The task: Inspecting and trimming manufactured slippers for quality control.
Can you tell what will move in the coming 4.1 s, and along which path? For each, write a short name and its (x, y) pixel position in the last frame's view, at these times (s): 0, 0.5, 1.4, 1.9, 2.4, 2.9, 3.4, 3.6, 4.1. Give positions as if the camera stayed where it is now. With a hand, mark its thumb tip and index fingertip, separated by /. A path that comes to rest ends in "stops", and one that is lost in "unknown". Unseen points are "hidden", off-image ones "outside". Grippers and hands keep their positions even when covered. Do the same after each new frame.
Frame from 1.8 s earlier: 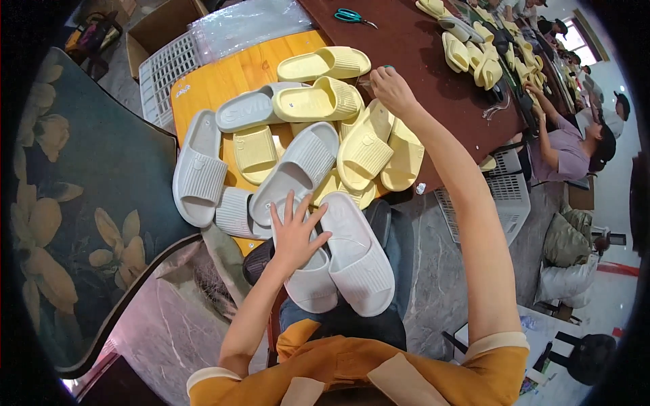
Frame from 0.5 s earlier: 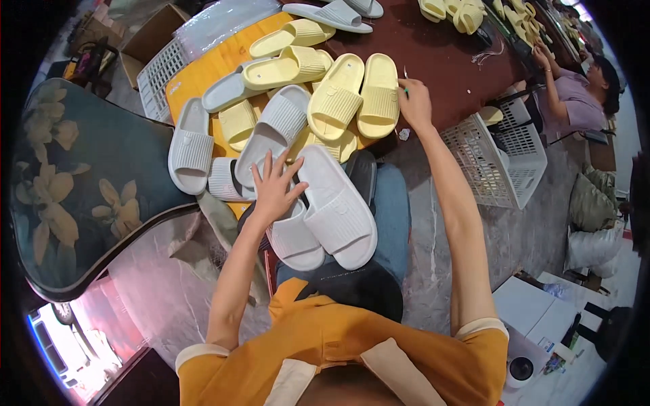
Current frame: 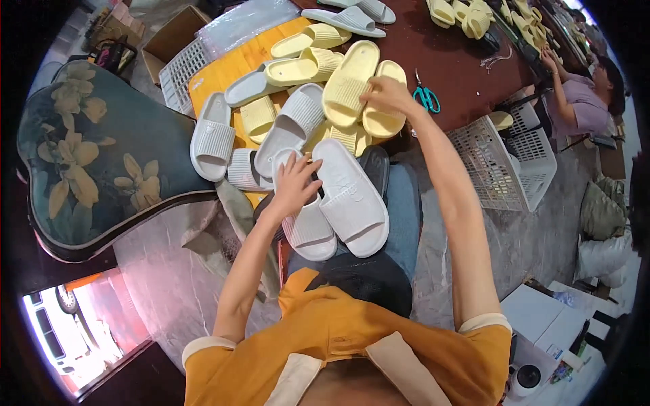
yellow slipper: (349, 83) (325, 211) (311, 208) (309, 205) (313, 203) (316, 202) (320, 202) (316, 207) (314, 216)
yellow slipper: (386, 99) (370, 225) (359, 235) (361, 228) stops
light gray slipper: (304, 208) (285, 183) stops
left hand: (318, 183)/(318, 163) (316, 217)/(321, 190) (354, 237)/(340, 225) (359, 234)/(341, 224) (357, 234)/(341, 224) (352, 237)/(336, 229) (354, 235)/(346, 219) (353, 231)/(344, 208) (221, 206)/(218, 188)
right hand: (359, 98)/(369, 84) (345, 239)/(356, 214) (349, 181)/(344, 170) (339, 172)/(340, 169) (336, 155)/(339, 151) (425, 125)/(430, 127) (420, 141)/(420, 135) (420, 177)/(416, 172) (328, 242)/(336, 231)

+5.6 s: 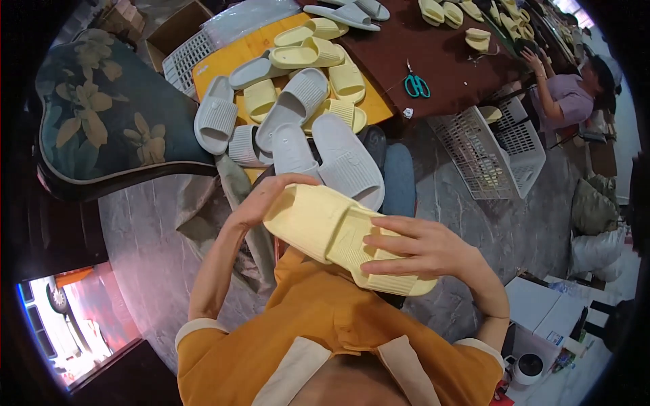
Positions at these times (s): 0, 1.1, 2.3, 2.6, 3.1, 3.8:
yellow slipper: (317, 221) (378, 186) (487, 27) hidden hidden hidden
yellow slipper: (384, 258) (427, 238) hidden hidden hidden hidden
light gray slipper: (294, 157) (294, 157) (315, 165) (314, 176) stops
light gray slipper: (348, 162) (348, 162) (363, 168) (360, 178) stops
left hand: (288, 183)/(315, 184) (317, 148)/(337, 159) (355, 192)/(335, 181) (351, 189)/(334, 179) (354, 187)/(339, 176) (356, 187)/(341, 176)
right hand: (396, 261)/(368, 267) (457, 228)/(445, 211) (364, 133)/(359, 125) (337, 140)/(335, 134) (319, 136)/(319, 133) (319, 124)/(321, 122)

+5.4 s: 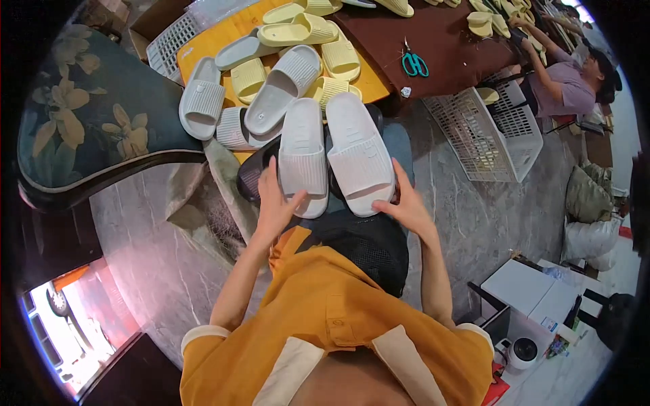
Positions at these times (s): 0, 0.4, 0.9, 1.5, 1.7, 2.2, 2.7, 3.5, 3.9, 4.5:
light gray slipper: (303, 158) (284, 151) (345, 224) (423, 124) (401, 118) outside hidden hidden hidden hidden
light gray slipper: (360, 154) (407, 144) (412, 223) (450, 179) (432, 162) hidden hidden hidden hidden hidden
black slipper: (256, 173) (256, 173) (256, 173) (280, 158) (284, 158) (279, 161) (288, 160) (347, 157) (345, 168) (343, 169)
black slipper: (372, 120) (372, 120) (372, 120) (372, 120) (372, 120) (372, 120) (354, 146) (378, 173) stops
left hand: (302, 193)/(276, 156) (248, 177)/(247, 155) (315, 200)/(339, 183) (298, 140)/(304, 133) (257, 169)/(253, 149) (243, 181)/(240, 160) (269, 174)/(266, 154) (323, 155)/(328, 136) (331, 161)/(337, 142) (330, 160)/(336, 141)
right hand: (377, 198)/(394, 159) (460, 182)/(463, 156) (451, 206)/(439, 186) (473, 192)/(466, 178) (458, 170)/(447, 164) (413, 90)/(414, 88) (355, 175)/(373, 130) (396, 161)/(394, 155) (377, 137)/(378, 135) (370, 134)/(371, 133)

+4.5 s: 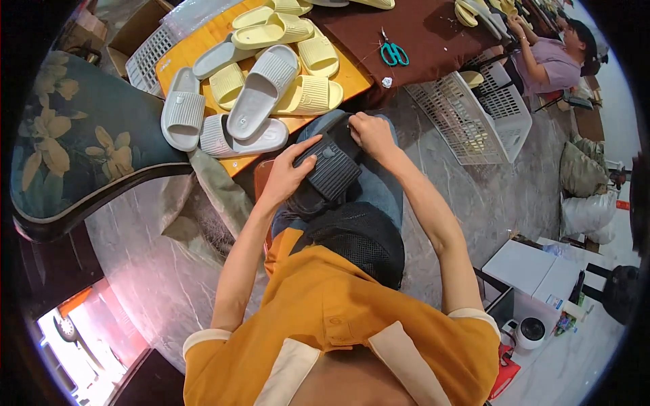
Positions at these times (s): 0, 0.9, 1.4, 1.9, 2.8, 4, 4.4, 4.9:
black slipper: (328, 166) (336, 160) (336, 162) (332, 160) (274, 134) (314, 177) stops
black slipper: (360, 168) (360, 168) (360, 168) (360, 168) (360, 168) (394, 194) (375, 185) (373, 177)
left hand: (315, 159)/(318, 138) (317, 162)/(321, 140) (313, 159)/(319, 140) (308, 160)/(315, 140) (238, 148)/(248, 133) (305, 147)/(316, 148) (313, 149)/(322, 152) (297, 151)/(307, 151)
right hand: (353, 128)/(355, 127) (396, 82)/(396, 82) (589, 241)/(573, 248) (600, 309)/(589, 305) (572, 224)/(559, 232) (374, 187)/(386, 178) (356, 157)/(357, 153) (395, 153)/(384, 153)

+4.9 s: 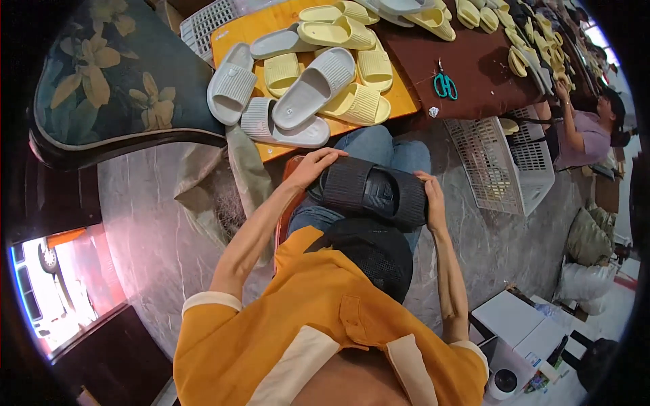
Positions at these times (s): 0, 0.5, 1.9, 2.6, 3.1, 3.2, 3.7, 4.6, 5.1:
black slipper: (347, 184) (398, 149) (511, 33) stops
black slipper: (402, 199) (433, 190) (514, 40) stops
light gray slipper: (314, 87) (314, 88) (324, 110) (383, 155) (384, 151) (385, 152) (382, 156) stops
light gray slipper: (280, 126) (280, 126) (281, 153) (330, 194) (326, 193) (327, 193) (330, 191) (330, 191) (326, 188)
left hand: (337, 155)/(345, 157) (285, 96)/(279, 86) (294, 135)/(290, 122) (353, 166)/(353, 161) (350, 161)/(347, 163) (351, 162)/(347, 164) (352, 165)/(352, 161) (354, 165)/(353, 159) (329, 153)/(332, 152)
right hand: (427, 182)/(416, 179) (463, 185)/(446, 181) (425, 153)/(420, 136) (365, 181)/(368, 175) (359, 181)/(361, 177) (359, 180)/(362, 177) (388, 160)/(389, 158) (439, 119)/(440, 112) (405, 139)/(411, 135)

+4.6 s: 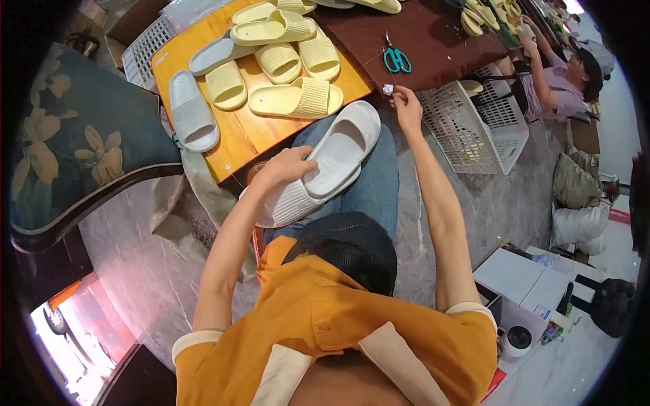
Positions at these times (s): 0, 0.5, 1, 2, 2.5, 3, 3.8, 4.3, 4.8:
light gray slipper: (341, 148) (340, 153) (372, 143) (337, 166) (356, 166) (428, 158) outside stops
light gray slipper: (291, 200) (288, 196) (293, 198) (293, 202) (287, 186) (407, 112) outside stops
yellow slipper: (296, 99) (296, 99) (296, 99) (296, 99) (296, 99) (296, 99) (296, 99) (296, 99) (286, 109)
yellow slipper: (318, 55) (318, 55) (318, 55) (318, 55) (318, 55) (318, 55) (318, 50) (336, 91) (338, 88)
yellow slipper: (273, 29) (273, 29) (273, 29) (273, 29) (273, 29) (273, 29) (261, 42) (284, 55) (280, 60)
left hand: (313, 164)/(311, 157) (285, 158)/(289, 155) (262, 210)/(266, 187) (284, 209)/(272, 183) (263, 181)/(265, 155) (319, 83)/(304, 61) (308, 42)/(303, 45) (327, 92)/(323, 75) (328, 85)/(317, 71)
right hand: (394, 96)/(393, 89) (361, 125)/(368, 118) (413, 132)/(417, 128) (341, 158)/(345, 147) (381, 148)/(383, 121) (436, 185)/(428, 174) (444, 25)/(430, 21) (359, 111)/(362, 101) (373, 105)/(361, 100)

